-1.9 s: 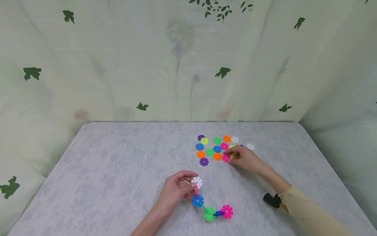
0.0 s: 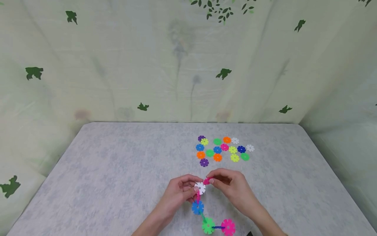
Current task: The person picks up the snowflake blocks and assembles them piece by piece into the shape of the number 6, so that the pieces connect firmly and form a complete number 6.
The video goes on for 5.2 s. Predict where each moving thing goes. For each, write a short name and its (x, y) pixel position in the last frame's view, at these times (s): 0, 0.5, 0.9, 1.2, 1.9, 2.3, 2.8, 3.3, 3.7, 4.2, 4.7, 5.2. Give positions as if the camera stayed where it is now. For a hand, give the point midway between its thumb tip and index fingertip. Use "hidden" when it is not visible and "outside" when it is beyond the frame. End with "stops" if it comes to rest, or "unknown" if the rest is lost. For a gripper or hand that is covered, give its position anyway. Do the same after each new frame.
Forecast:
multicolored snowflake block chain: (198, 208) (195, 208) (194, 209) (197, 208) (199, 208) (196, 204) (196, 204) (194, 203) (195, 204) (193, 206) (191, 208) (189, 211)
pink snowflake block: (207, 181) (205, 183) (203, 184) (206, 182) (202, 181) (199, 178) (198, 178) (197, 177) (198, 178) (200, 180) (199, 186) (198, 190)
purple snowflake block: (204, 163) (204, 163) (204, 163) (204, 163) (204, 163) (204, 163) (205, 167) (209, 171) (212, 173) (209, 176) (208, 181) (208, 184)
right hand: (203, 180) (200, 182) (198, 183) (201, 179) (201, 161) (198, 163) (199, 166) (204, 169) (208, 172) (204, 173) (202, 177) (201, 180)

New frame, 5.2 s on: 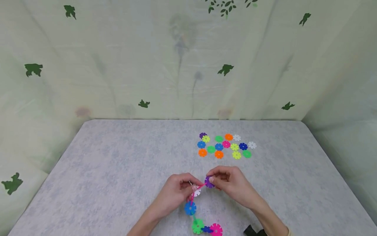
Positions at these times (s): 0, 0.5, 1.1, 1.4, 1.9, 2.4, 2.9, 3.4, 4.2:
multicolored snowflake block chain: (190, 208) (191, 208) (198, 212) (198, 212) (197, 211) (196, 211) (197, 211) (197, 213) (200, 218)
pink snowflake block: (200, 187) (200, 186) (197, 188) (195, 188) (192, 186) (190, 186) (191, 186) (193, 187) (196, 190)
purple snowflake block: (210, 182) (208, 180) (201, 180) (198, 180) (195, 178) (193, 178) (194, 178) (196, 179) (200, 182)
orange snowflake block: (219, 155) (219, 155) (219, 155) (219, 155) (219, 155) (219, 155) (219, 159) (219, 168) (209, 179)
left hand: (195, 186) (194, 183) (195, 181) (192, 179) (188, 174) (187, 174) (188, 175) (190, 174) (193, 177)
right hand: (202, 178) (201, 176) (198, 177) (208, 170) (216, 155) (213, 156) (213, 160) (214, 167) (204, 178)

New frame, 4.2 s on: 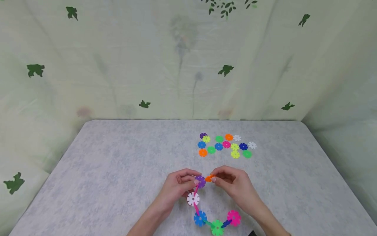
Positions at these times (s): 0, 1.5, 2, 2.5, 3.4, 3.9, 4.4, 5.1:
multicolored snowflake block chain: (200, 218) (206, 216) (209, 211) (211, 211) (208, 213) (207, 213) (206, 218) (205, 222)
orange snowflake block: (209, 178) (201, 177) (199, 175) (199, 174) (199, 175) (200, 176) (200, 179) (203, 181)
yellow snowflake block: (236, 154) (236, 154) (236, 154) (235, 152) (236, 158) (228, 170) (216, 173) (211, 176)
right hand: (205, 178) (218, 168) (232, 157) (230, 155) (231, 157) (222, 169) (211, 171) (206, 174)

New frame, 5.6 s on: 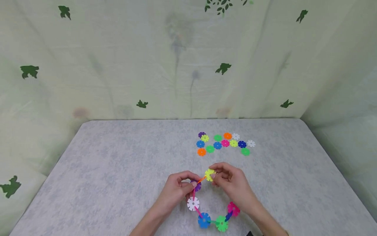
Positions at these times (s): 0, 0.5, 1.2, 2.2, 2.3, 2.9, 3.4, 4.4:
pink snowflake block: (194, 195) (193, 196) (194, 199) (189, 204) (189, 203) (186, 200) stops
purple snowflake block: (196, 186) (196, 188) (196, 190) (187, 195) (186, 194) stops
orange snowflake block: (201, 180) (200, 182) (199, 184) (190, 187) (190, 186) stops
yellow snowflake block: (210, 175) (209, 176) (205, 177) (194, 179) (194, 178) stops
green snowflake block: (246, 151) (246, 151) (246, 151) (246, 151) (246, 151) (246, 151) (244, 154) (228, 166)
left hand: (193, 182) (194, 184) (195, 181) (189, 178) (189, 177) (185, 172) stops
right hand: (205, 172) (204, 174) (201, 175) (229, 158) (232, 156) (240, 152) (239, 155) (221, 163)

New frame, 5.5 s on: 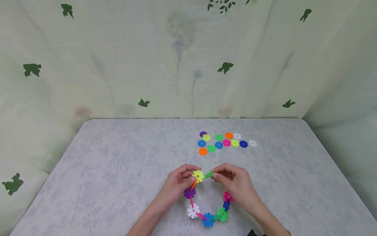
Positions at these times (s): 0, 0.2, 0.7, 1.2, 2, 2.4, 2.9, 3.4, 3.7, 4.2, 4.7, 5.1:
multicolored snowflake block chain: (208, 220) (210, 224) (203, 228) (206, 228) (205, 226) (205, 226) (205, 226) (205, 227) (205, 227) (204, 226) stops
white snowflake block: (253, 143) (253, 143) (253, 143) (253, 143) (253, 143) (255, 144) (256, 149) (250, 157) (235, 164) (215, 177) stops
right hand: (206, 174) (205, 175) (203, 179) (202, 179) (245, 144) (246, 145) (249, 148) (242, 153) (228, 160) (209, 173) stops

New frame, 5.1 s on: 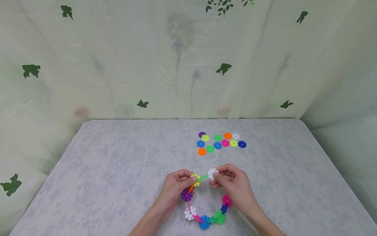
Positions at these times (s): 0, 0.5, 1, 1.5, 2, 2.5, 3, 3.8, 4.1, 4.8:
multicolored snowflake block chain: (204, 223) (203, 223) (211, 225) (211, 224) (211, 224) (211, 225) (211, 225) (212, 225) (213, 226) (211, 229)
pink snowflake block: (188, 205) (187, 204) (189, 213) (188, 218) (188, 218) (188, 218) (189, 218) (189, 219) (191, 220) (188, 221)
purple snowflake block: (187, 195) (186, 195) (185, 205) (183, 209) (183, 209) (183, 210) (183, 210) (184, 211) (186, 211) (183, 213)
orange snowflake block: (191, 188) (190, 189) (188, 198) (184, 200) (184, 200) (184, 201) (184, 201) (185, 202) (187, 202) (185, 204)
yellow snowflake block: (196, 180) (195, 180) (191, 190) (185, 192) (185, 191) (184, 192) (184, 192) (186, 193) (188, 193) (185, 195)
green snowflake block: (204, 178) (203, 180) (197, 182) (191, 185) (190, 185) (190, 185) (190, 185) stops
white snowflake block: (213, 174) (210, 177) (202, 179) (196, 179) (195, 179) (195, 178) (196, 179) (198, 179) stops
dark blue snowflake block: (242, 144) (242, 144) (242, 144) (242, 144) (242, 144) (242, 147) (241, 156) (213, 176) (208, 177) (205, 181)
right hand: (208, 172) (206, 176) (198, 176) (228, 159) (237, 143) (237, 146) (234, 155) (209, 173) (205, 177) (202, 180)

